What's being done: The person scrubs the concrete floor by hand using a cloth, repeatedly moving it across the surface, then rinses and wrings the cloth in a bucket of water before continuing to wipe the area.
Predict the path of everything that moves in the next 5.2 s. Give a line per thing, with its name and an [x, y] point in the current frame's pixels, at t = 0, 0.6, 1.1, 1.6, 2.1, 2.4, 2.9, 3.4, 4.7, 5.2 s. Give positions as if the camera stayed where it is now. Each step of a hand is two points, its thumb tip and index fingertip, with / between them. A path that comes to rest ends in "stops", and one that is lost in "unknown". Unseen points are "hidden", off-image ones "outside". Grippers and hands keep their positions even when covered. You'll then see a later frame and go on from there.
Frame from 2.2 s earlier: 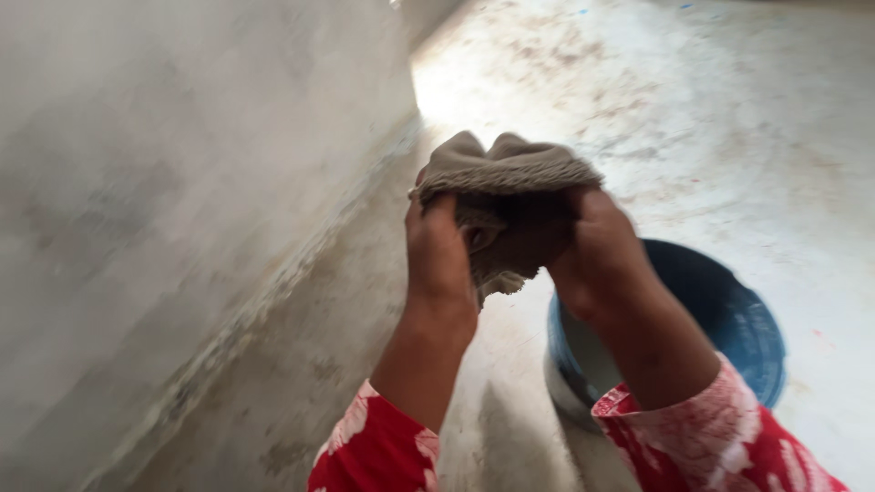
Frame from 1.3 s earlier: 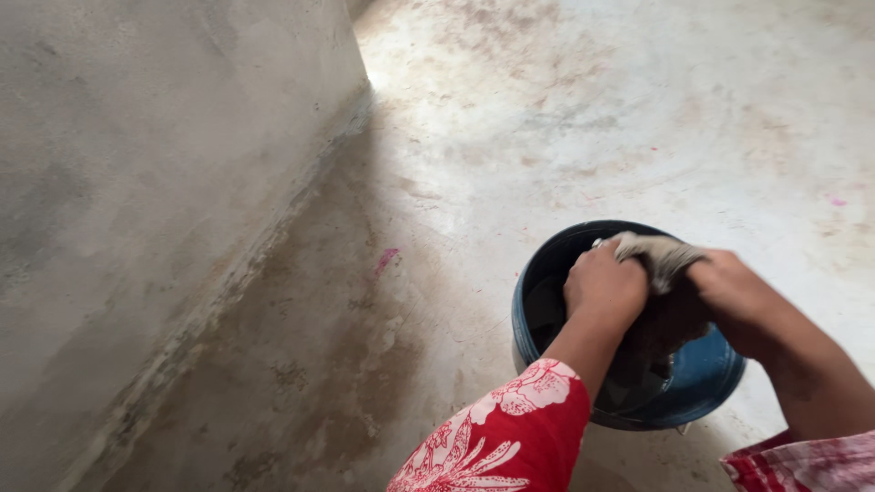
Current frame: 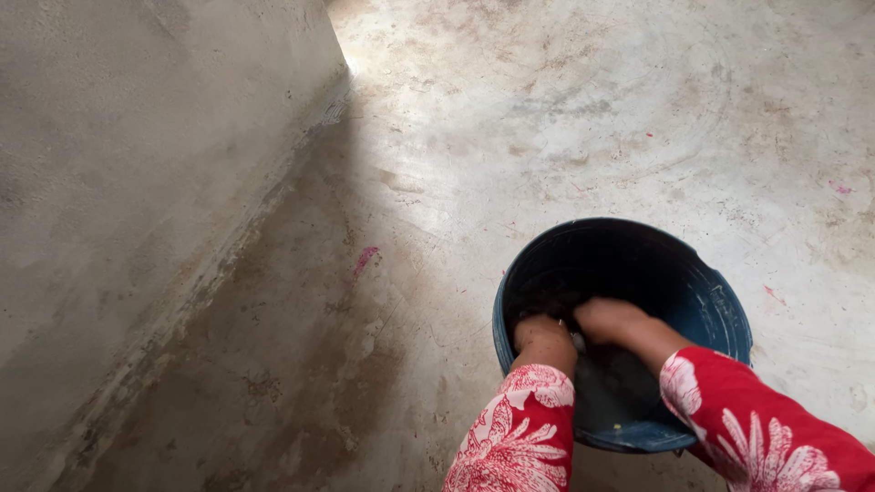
grey-brown cleaning cloth: [576, 336] [602, 261] [591, 332] [602, 317] [595, 265] [588, 304] [598, 335] [599, 264] [628, 278] [679, 261]
left hand: [563, 330]/[556, 336] [568, 264]/[562, 255] [575, 347]/[570, 341] [573, 277]/[573, 281] [579, 263]/[572, 263] [573, 310]/[572, 314] [572, 336]/[568, 322] [577, 261]/[575, 264] [660, 298]/[615, 252] [669, 346]/[625, 238]
right hand: [586, 337]/[581, 330] [617, 255]/[609, 239] [601, 347]/[599, 330] [596, 277]/[607, 281] [599, 264]/[604, 263] [585, 317]/[596, 311] [590, 309]/[599, 305] [607, 255]/[602, 248] [646, 294]/[639, 263] [722, 230]/[717, 224]

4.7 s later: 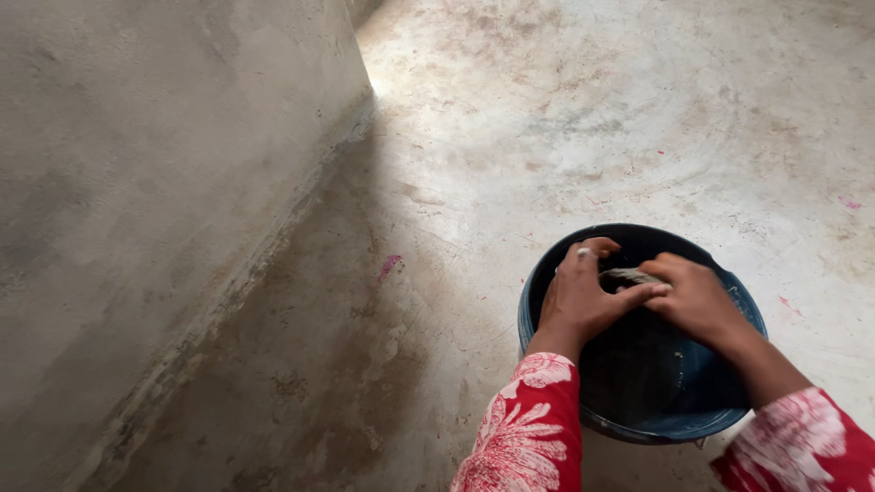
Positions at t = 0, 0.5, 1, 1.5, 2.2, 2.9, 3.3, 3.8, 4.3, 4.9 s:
grey-brown cleaning cloth: [629, 282] [673, 264] [721, 276] [646, 278] [641, 306] [613, 307] [649, 296] [627, 313] [618, 325] [600, 324]
left hand: [658, 299]/[616, 257] [667, 343]/[626, 245] [631, 285]/[599, 251] [622, 264]/[611, 222] [606, 239]/[598, 251] [594, 257]/[613, 284] [589, 237]/[598, 252] [604, 264]/[611, 281] [594, 267]/[600, 285] [587, 265]/[592, 286]
right hand: [647, 298]/[640, 269] [709, 233]/[704, 227] [830, 249]/[816, 252] [706, 273]/[658, 279] [694, 289]/[671, 289] [620, 294]/[630, 298] [690, 287]/[660, 274] [666, 277]/[661, 302] [618, 310]/[635, 306] [600, 322]/[616, 310]

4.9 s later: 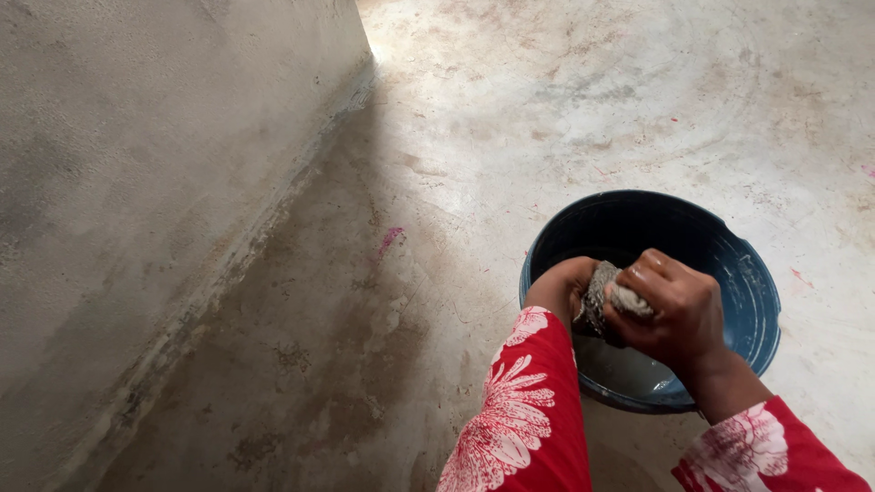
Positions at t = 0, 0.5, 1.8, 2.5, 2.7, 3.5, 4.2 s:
grey-brown cleaning cloth: [606, 299] [639, 270] [230, 383] outside [147, 429] [229, 452] [228, 397]
left hand: [594, 242]/[600, 264] [618, 229]/[596, 239] [188, 426]/[157, 424] outside outside [227, 400]/[214, 384] [198, 393]/[154, 366]
right hand: [604, 295]/[621, 283] [698, 227]/[668, 231] [240, 318]/[253, 318] [136, 309]/[118, 276] [258, 421]/[235, 416] [262, 354]/[267, 338] [345, 276]/[338, 254]

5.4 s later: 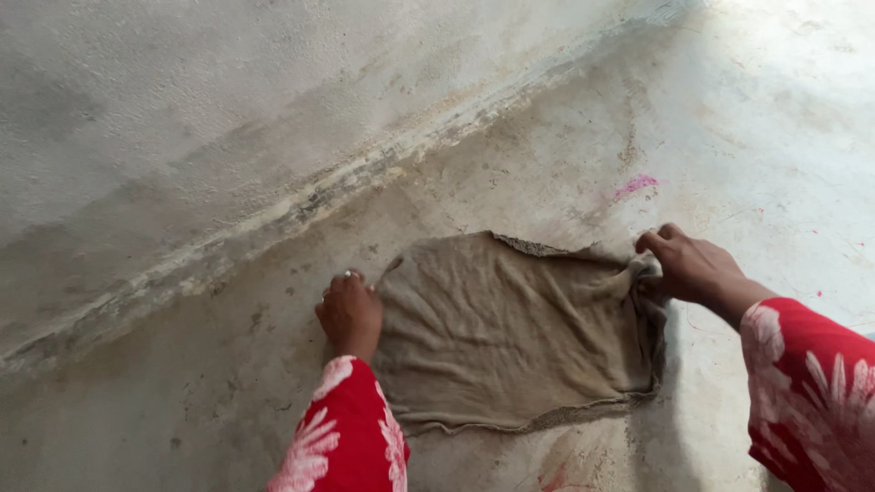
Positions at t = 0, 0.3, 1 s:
left hand: [371, 284]/[360, 279] [410, 310]/[387, 301] [459, 300]/[420, 262]
right hand: [640, 284]/[636, 249] [633, 264]/[630, 229] [562, 252]/[573, 212]

